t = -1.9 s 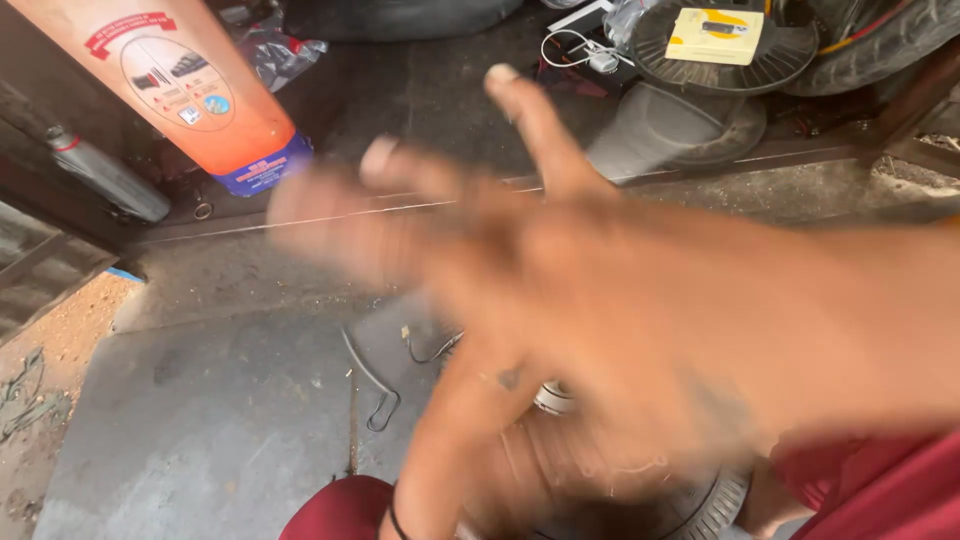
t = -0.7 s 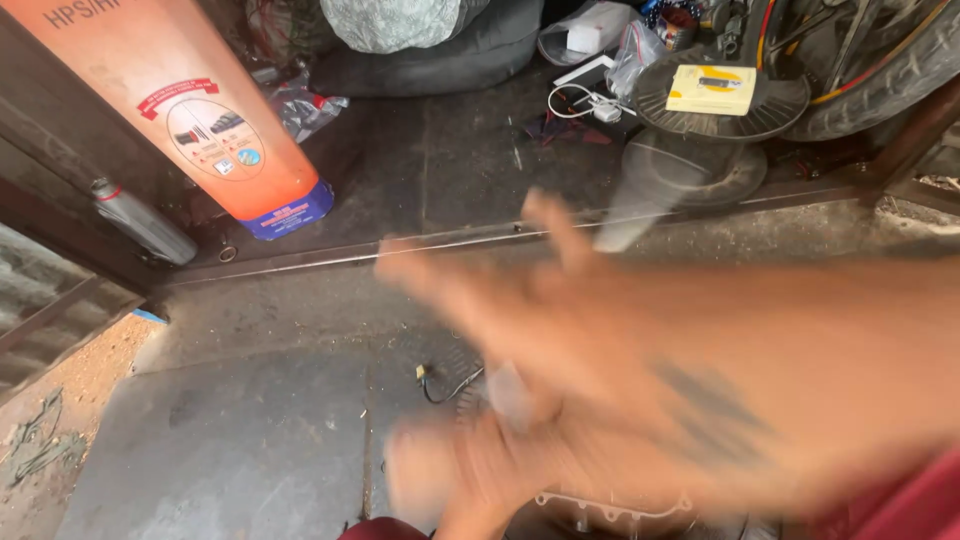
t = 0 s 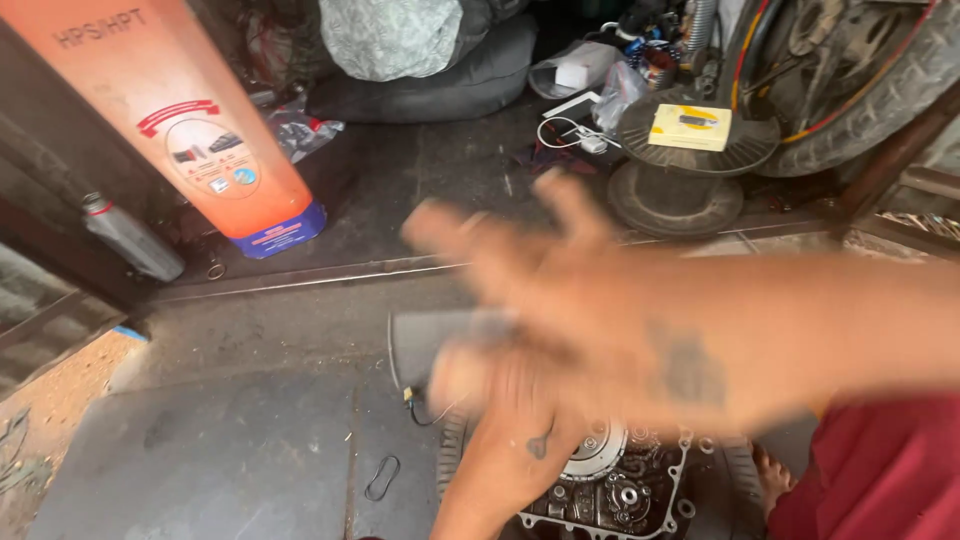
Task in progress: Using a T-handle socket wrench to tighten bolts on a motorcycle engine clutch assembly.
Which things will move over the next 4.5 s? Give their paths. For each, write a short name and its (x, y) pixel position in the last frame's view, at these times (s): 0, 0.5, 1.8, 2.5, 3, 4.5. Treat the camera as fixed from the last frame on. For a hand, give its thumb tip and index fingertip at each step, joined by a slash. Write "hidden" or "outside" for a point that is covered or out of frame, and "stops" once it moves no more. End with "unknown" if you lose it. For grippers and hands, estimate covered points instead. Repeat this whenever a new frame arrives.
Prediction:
steel T-handle socket wrench: (487, 327) (536, 270) (534, 285) (513, 342) (528, 385) (516, 303)
left hand: (565, 390)/(552, 344) (561, 357)/(568, 339) (558, 389)/(526, 313) (558, 365)/(561, 341) (543, 371)/(548, 334) (549, 374)/(555, 376)
right hand: (509, 383)/(456, 210) (573, 460)/(480, 248) (566, 426)/(460, 206) (488, 455)/(412, 225) (503, 370)/(435, 213) (498, 369)/(424, 188)

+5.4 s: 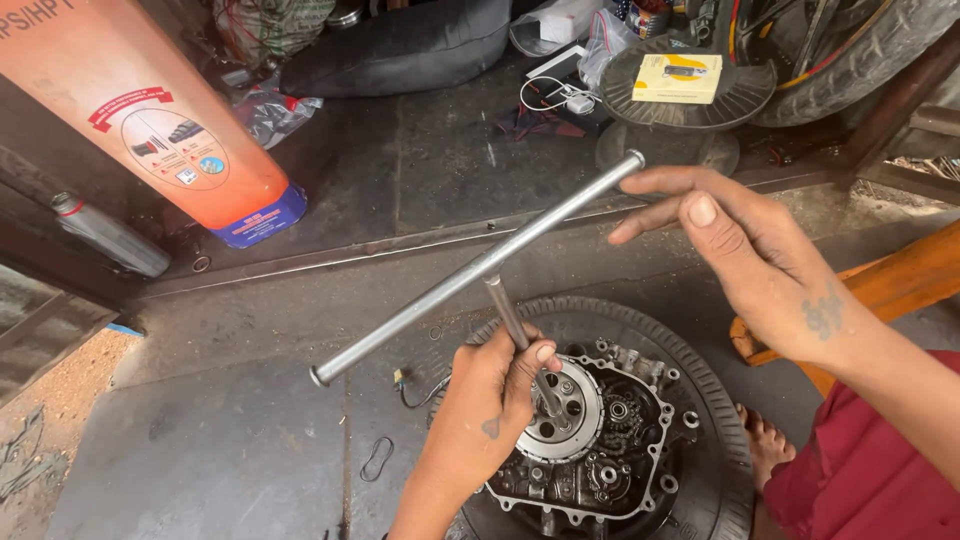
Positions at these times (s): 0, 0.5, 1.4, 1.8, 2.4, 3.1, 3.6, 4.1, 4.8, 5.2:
steel T-handle socket wrench: (489, 270) (572, 310) (547, 347) (670, 378) (651, 392) (598, 318) (579, 361) (560, 404) (609, 292) (549, 283)
left hand: (548, 343)/(546, 352) (603, 365)/(597, 378) (587, 367)/(594, 361) (490, 348)/(493, 253) (419, 290)/(469, 276) (563, 506)/(557, 516) (658, 238)/(654, 215) (420, 297)/(467, 266) (923, 425)/(920, 364) (780, 217)/(789, 188)
right hand: (693, 202)/(631, 183) (583, 206)/(599, 121) (492, 294)/(472, 158) (582, 385)/(421, 241) (684, 410)/(564, 331) (541, 341)/(559, 252) (534, 387)/(490, 375) (508, 417)/(473, 372) (517, 310)/(499, 330) (516, 345)/(508, 323)

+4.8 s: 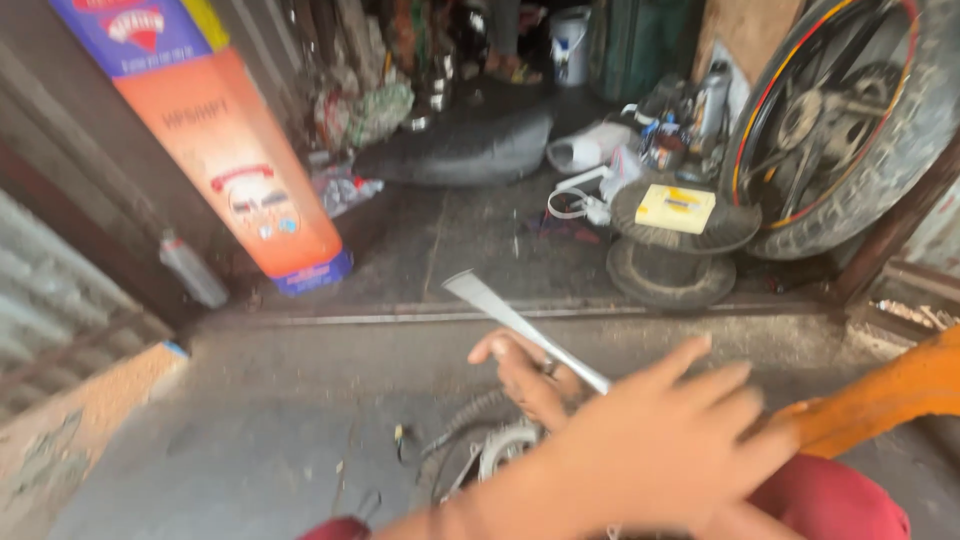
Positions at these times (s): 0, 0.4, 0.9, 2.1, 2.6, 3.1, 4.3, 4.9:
steel T-handle socket wrench: (552, 353) (519, 344) (514, 359) hidden (517, 373) (477, 403) (491, 404) (471, 377)
left hand: (744, 469)/(744, 424) (684, 317)/(692, 297) (503, 266)/(487, 257) (677, 318)/(630, 277) (437, 353)/(426, 273) (735, 368)/(727, 297) (735, 374)/(699, 332) (443, 379)/(435, 297)
right hand: (491, 360)/(477, 375) (489, 390)/(488, 374) (467, 385)/(452, 411) (520, 401)/(507, 408) (471, 383)/(456, 407) (467, 398)/(459, 414) (459, 391)/(445, 424) (446, 417)/(456, 437)

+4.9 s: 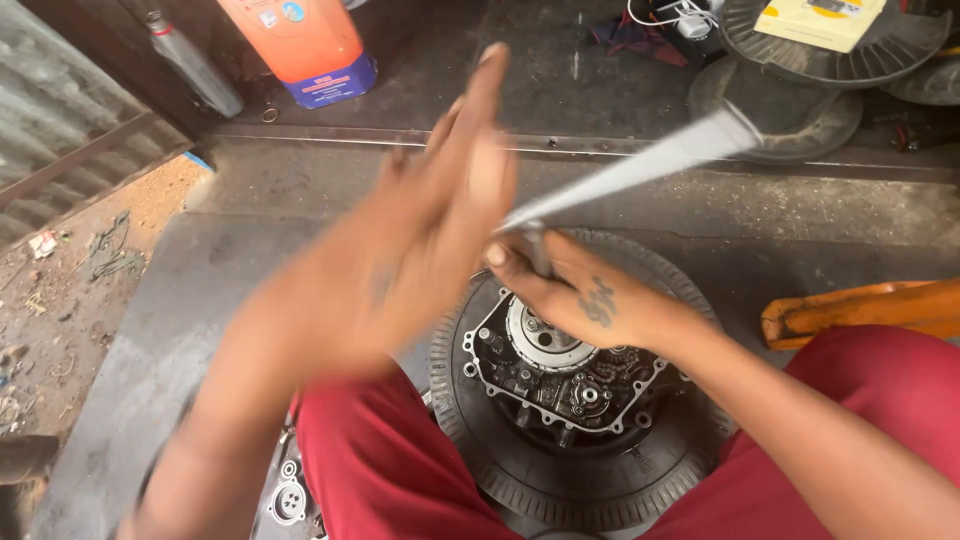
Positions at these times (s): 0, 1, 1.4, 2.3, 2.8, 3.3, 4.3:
steel T-handle socket wrench: (533, 214) (556, 237) (534, 185) (509, 176) (602, 122) (631, 125) (597, 128)
left hand: (503, 208)/(494, 73) (555, 78)/(584, 21) (681, 208)/(687, 113) (814, 257)/(821, 142) (497, 143)/(550, 84) (591, 293)/(580, 247) (570, 268)/(559, 274)
right hand: (491, 263)/(499, 286) (507, 267)/(496, 286) (493, 259)/(479, 265) (504, 213)/(488, 220) (536, 240)/(510, 238) (634, 68)/(565, 67) (602, 39)/(505, 78)

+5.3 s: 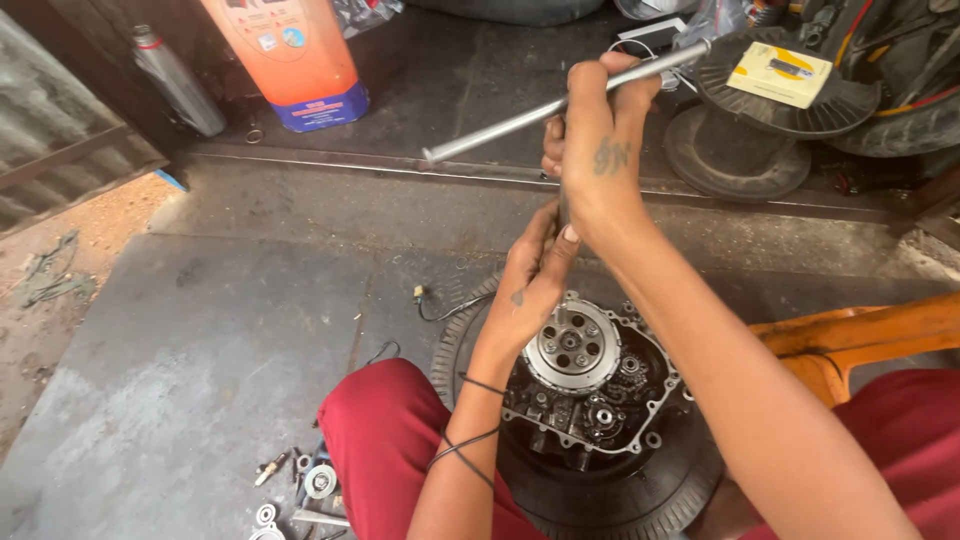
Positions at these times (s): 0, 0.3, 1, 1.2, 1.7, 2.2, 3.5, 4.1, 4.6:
steel T-handle socket wrench: (567, 108) (549, 183) (623, 133) (593, 130) (588, 159) (629, 168) (602, 133) (567, 190) (561, 207)
left hand: (586, 234)/(580, 197) (549, 219)/(527, 155) (677, 246)/(633, 241) (597, 209)/(578, 220) (830, 276)/(713, 247) (738, 94)/(729, 109) (604, 99)/(563, 125) (734, 285)/(687, 178) (609, 194)/(581, 177)
right hand: (591, 61)/(609, 57) (536, 106)/(528, 96) (592, 55)/(578, 72) (584, 54)/(585, 57) (465, 101)/(440, 100) (477, 293)/(531, 270) (759, 126)/(769, 100) (429, 119)/(433, 127) (412, 132)/(420, 129)

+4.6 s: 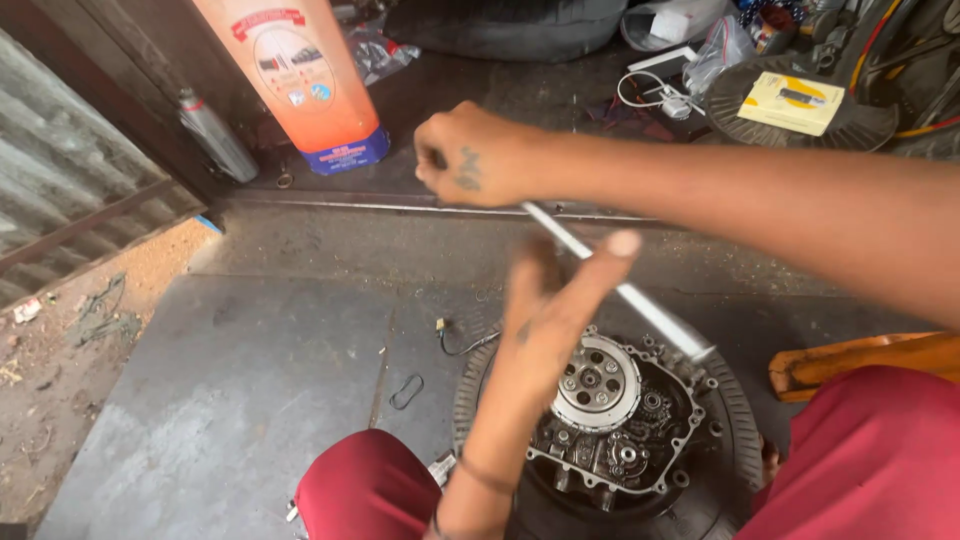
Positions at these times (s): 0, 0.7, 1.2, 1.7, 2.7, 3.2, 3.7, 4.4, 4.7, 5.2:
steel T-handle socket wrench: (578, 251) (545, 242) (579, 230) hidden hidden (579, 205) (583, 230) (628, 228) (591, 242) (607, 241)
left hand: (625, 247)/(596, 221) (565, 200)/(573, 249) (612, 231)/(621, 245) (657, 231)/(646, 265) (661, 254)/(628, 301) (599, 219)/(594, 265) (639, 235)/(628, 265) (630, 252)/(617, 298) (628, 257)/(616, 299) (623, 262)/(624, 301)
right hand: (425, 178)/(433, 173) (597, 411)/(551, 416) (756, 168)/(768, 132) (482, 350)/(428, 352) (431, 311)/(400, 284) (696, 180)/(721, 77) (450, 353)/(389, 335) (468, 119)/(453, 90) (461, 408)/(400, 345) (510, 59)/(513, 20)

